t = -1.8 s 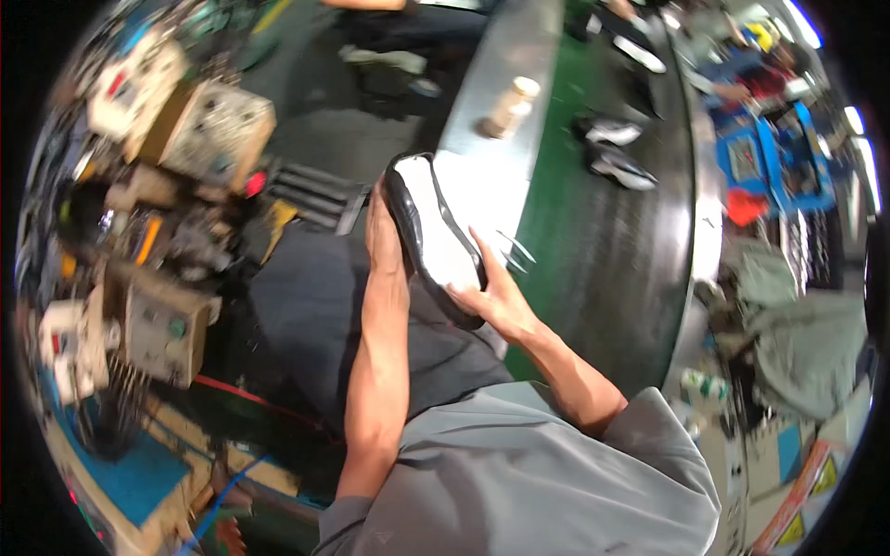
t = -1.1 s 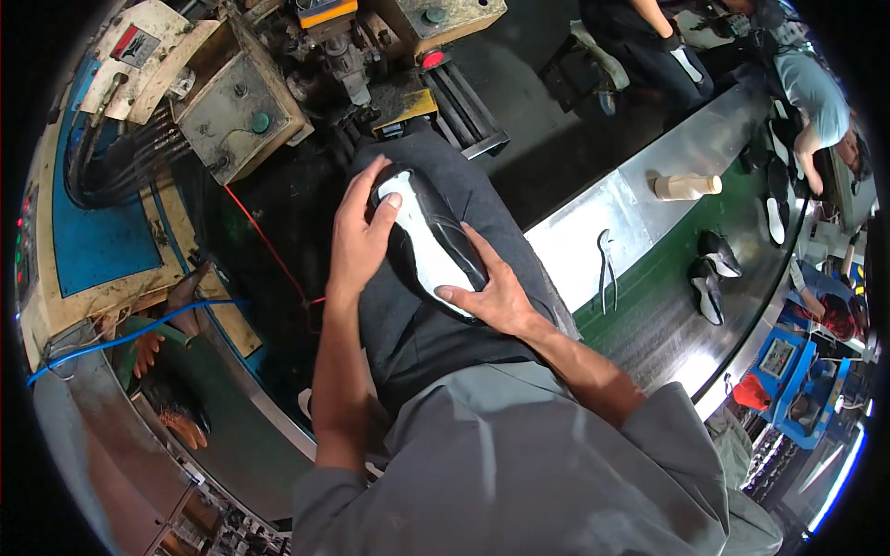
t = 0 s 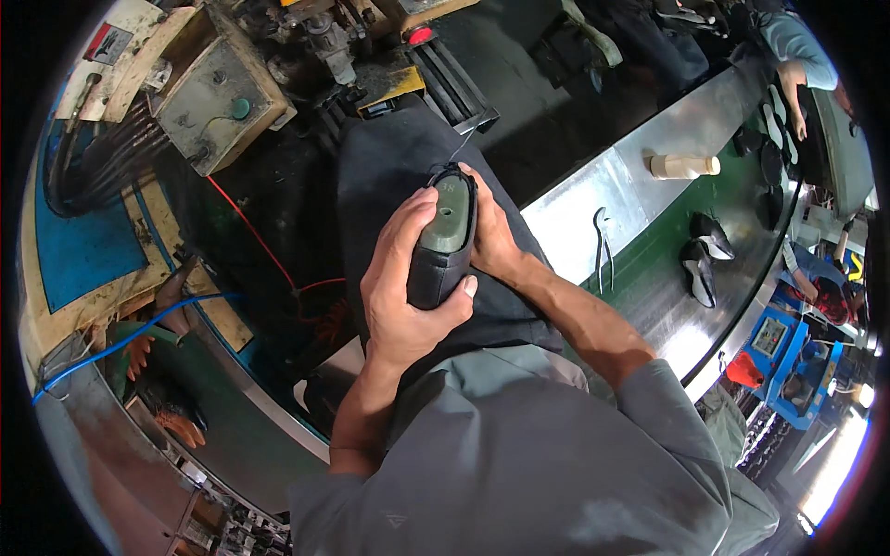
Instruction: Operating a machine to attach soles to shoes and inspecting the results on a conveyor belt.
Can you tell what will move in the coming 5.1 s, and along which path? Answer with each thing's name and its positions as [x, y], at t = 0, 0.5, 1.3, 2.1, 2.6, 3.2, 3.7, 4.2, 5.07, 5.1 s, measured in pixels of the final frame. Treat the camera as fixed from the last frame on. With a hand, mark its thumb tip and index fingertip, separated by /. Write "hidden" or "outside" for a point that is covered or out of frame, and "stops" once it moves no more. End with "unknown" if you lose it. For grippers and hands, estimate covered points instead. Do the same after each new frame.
black shoe with white insole: [444, 239] [370, 196] [357, 195] outside outside outside hidden hidden hidden hidden
left hand: [463, 279]/[437, 203] [344, 176]/[306, 123] [309, 172]/[319, 159] [381, 141]/[372, 123] [382, 126]/[369, 94] [369, 111]/[353, 90] [348, 124]/[333, 101] [354, 123]/[342, 98] [97, 157]/[93, 148] [91, 158]/[89, 151]
right hand: [440, 234]/[458, 171] [420, 258]/[423, 160] [428, 240]/[371, 232] [296, 1]/outside [297, 1]/outside outside unknown

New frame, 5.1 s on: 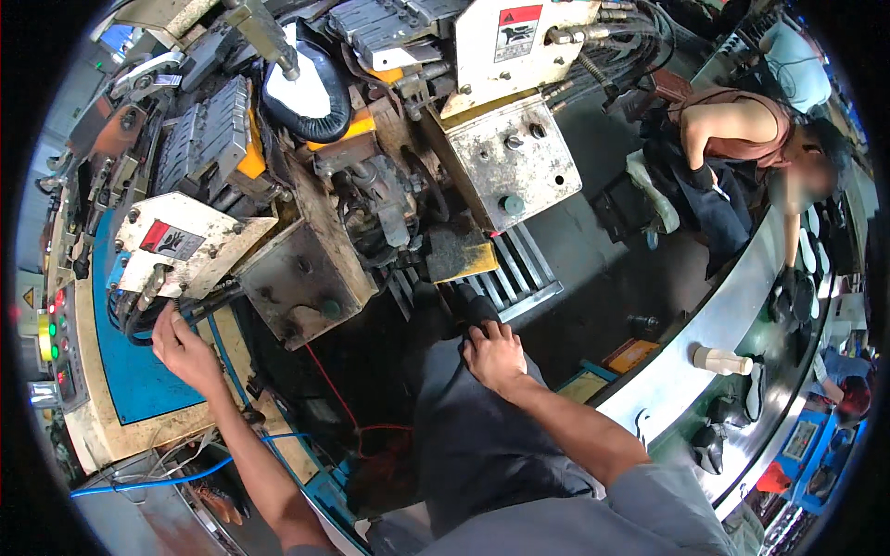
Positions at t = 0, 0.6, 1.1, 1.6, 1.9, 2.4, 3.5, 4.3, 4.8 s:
black shoe with white insole: [305, 85] [305, 85] [305, 85] [305, 85] [305, 85] [305, 85] [364, 184] [554, 513] [538, 519]
left hand: [176, 318]/[171, 306] [176, 322]/[169, 307] [178, 319]/[171, 304] [177, 320]/[170, 304] [178, 320]/[170, 304] [189, 312]/[178, 294] [307, 164]/[356, 156] [483, 439]/[496, 368] [493, 489]/[481, 413]
right hand: [466, 344]/[473, 328] [471, 345]/[479, 339] [471, 346]/[480, 342] [470, 347]/[479, 341] [471, 347]/[480, 342] [475, 343]/[484, 336] [472, 335]/[480, 330] [604, 361]/[554, 293] [574, 374]/[543, 341]

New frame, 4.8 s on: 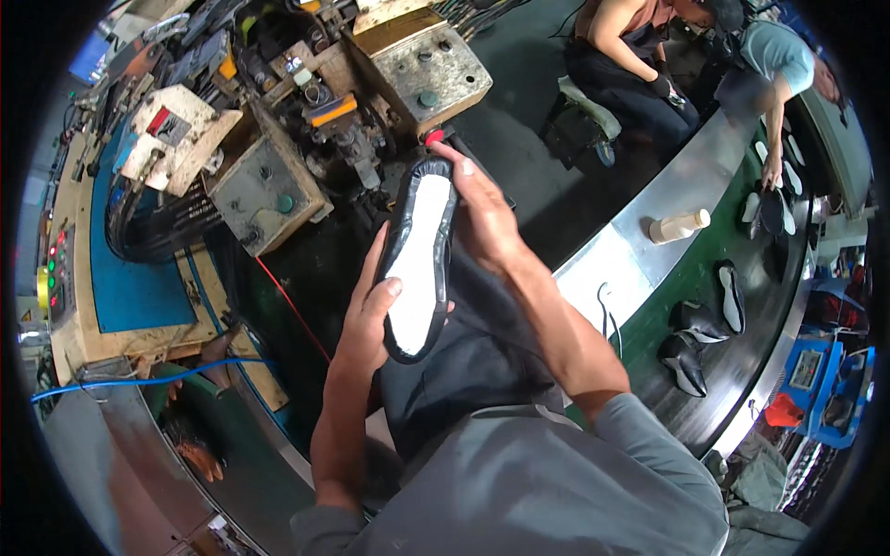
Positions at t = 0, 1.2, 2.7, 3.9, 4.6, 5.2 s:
black shoe with white insole: [420, 259] [417, 299] [204, 421] hidden hidden hidden
black shoe with white insole: [683, 366] [683, 366] [683, 366] [683, 366] [653, 374] [572, 317]
metal lasting pliers: [609, 316] [437, 240] [529, 182] hidden [595, 305] [595, 305]
left hand: [396, 281]/[390, 226] [435, 323]/[403, 283] [241, 443]/[214, 419] [375, 291]/[380, 282] [418, 265]/[428, 259] [565, 262]/[586, 231]
right hand: [460, 161]/[432, 148] [477, 259]/[478, 242] [553, 206]/[556, 205] [635, 351]/[651, 339] [646, 399]/[676, 379] [559, 329]/[573, 305]

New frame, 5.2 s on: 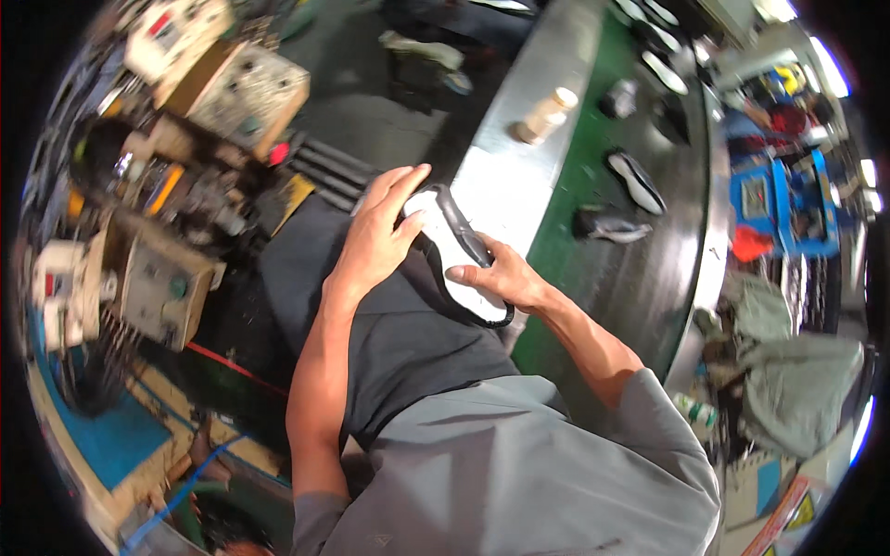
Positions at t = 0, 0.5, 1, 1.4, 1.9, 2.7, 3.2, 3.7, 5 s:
black shoe with white insole: [458, 257] [277, 306] [288, 317] [288, 316] [241, 312] [258, 326] [210, 294] [97, 179] [79, 159]
left hand: [420, 209]/[424, 168] [255, 300]/[235, 282] [338, 328]/[266, 289] [337, 328]/[277, 299] [261, 315]/[208, 284] [238, 318]/[238, 310] [213, 308]/[202, 287] [282, 270]/[266, 263] [281, 279]/[262, 267]
right hand: [453, 275]/[464, 242] [339, 320]/[326, 244] [343, 302]/[306, 245] [347, 306]/[310, 254] [306, 323]/[275, 247] [334, 336]/[291, 346] [314, 304]/[262, 312] [159, 192]/[121, 189] [99, 171]/[86, 163]

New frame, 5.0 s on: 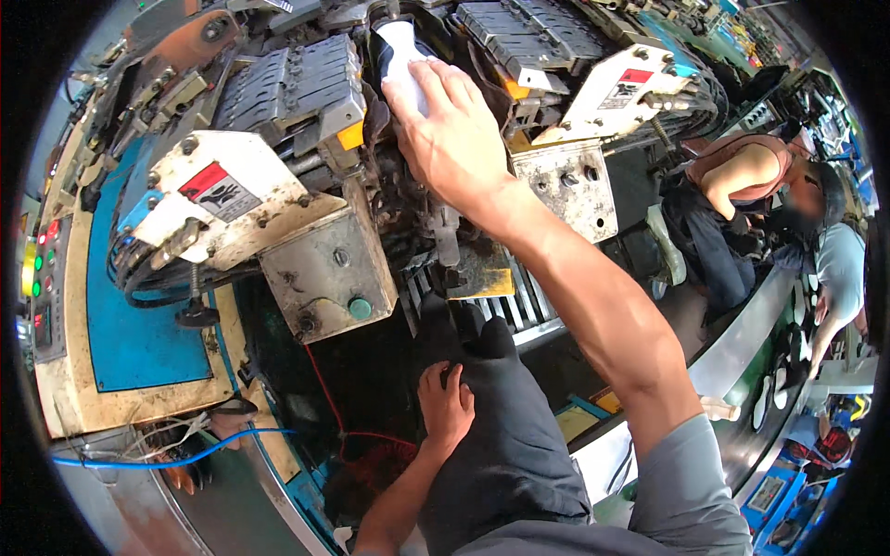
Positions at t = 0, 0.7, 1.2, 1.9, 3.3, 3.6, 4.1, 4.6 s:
black shoe with white insole: [406, 76] [403, 59] hidden hidden hidden hidden hidden hidden
black shoe with white insole: hidden hidden [657, 504] [626, 506] [535, 514] [541, 512] [524, 521] [523, 510]
left hand: [464, 387]/[459, 366] [465, 389]/[465, 368] [431, 368]/[433, 350] [588, 438]/[598, 419] [522, 478]/[493, 423] [509, 463]/[508, 424] outside/[494, 475] [528, 524]/[526, 498]
right hand: [406, 121]/[394, 84] [398, 115]/[393, 68] [633, 507]/[642, 497] [621, 506]/[639, 502] [538, 495]/[525, 443] [536, 466]/[537, 430] [513, 513]/[553, 455] [516, 474]/[545, 456]

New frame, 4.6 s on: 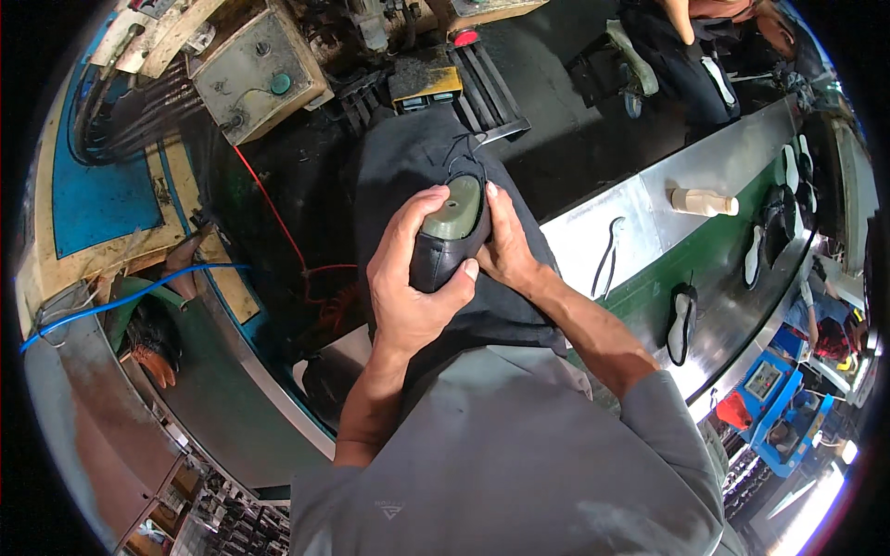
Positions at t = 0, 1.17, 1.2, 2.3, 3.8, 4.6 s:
black shoe with white insole: hidden outside outside [300, 12] [384, 120] [405, 157]
black shoe with white insole: [449, 234] [379, 194] [378, 194] outside hidden hidden
left hand: [462, 263]/[441, 197] [336, 163]/[339, 157] [337, 163]/[339, 157] outside [324, 93]/[409, 105] [377, 127]/[435, 146]
right hand: [466, 242]/[484, 186] [433, 260]/[379, 239] [432, 260]/[379, 239] outside outside [416, 45]/[411, 46]

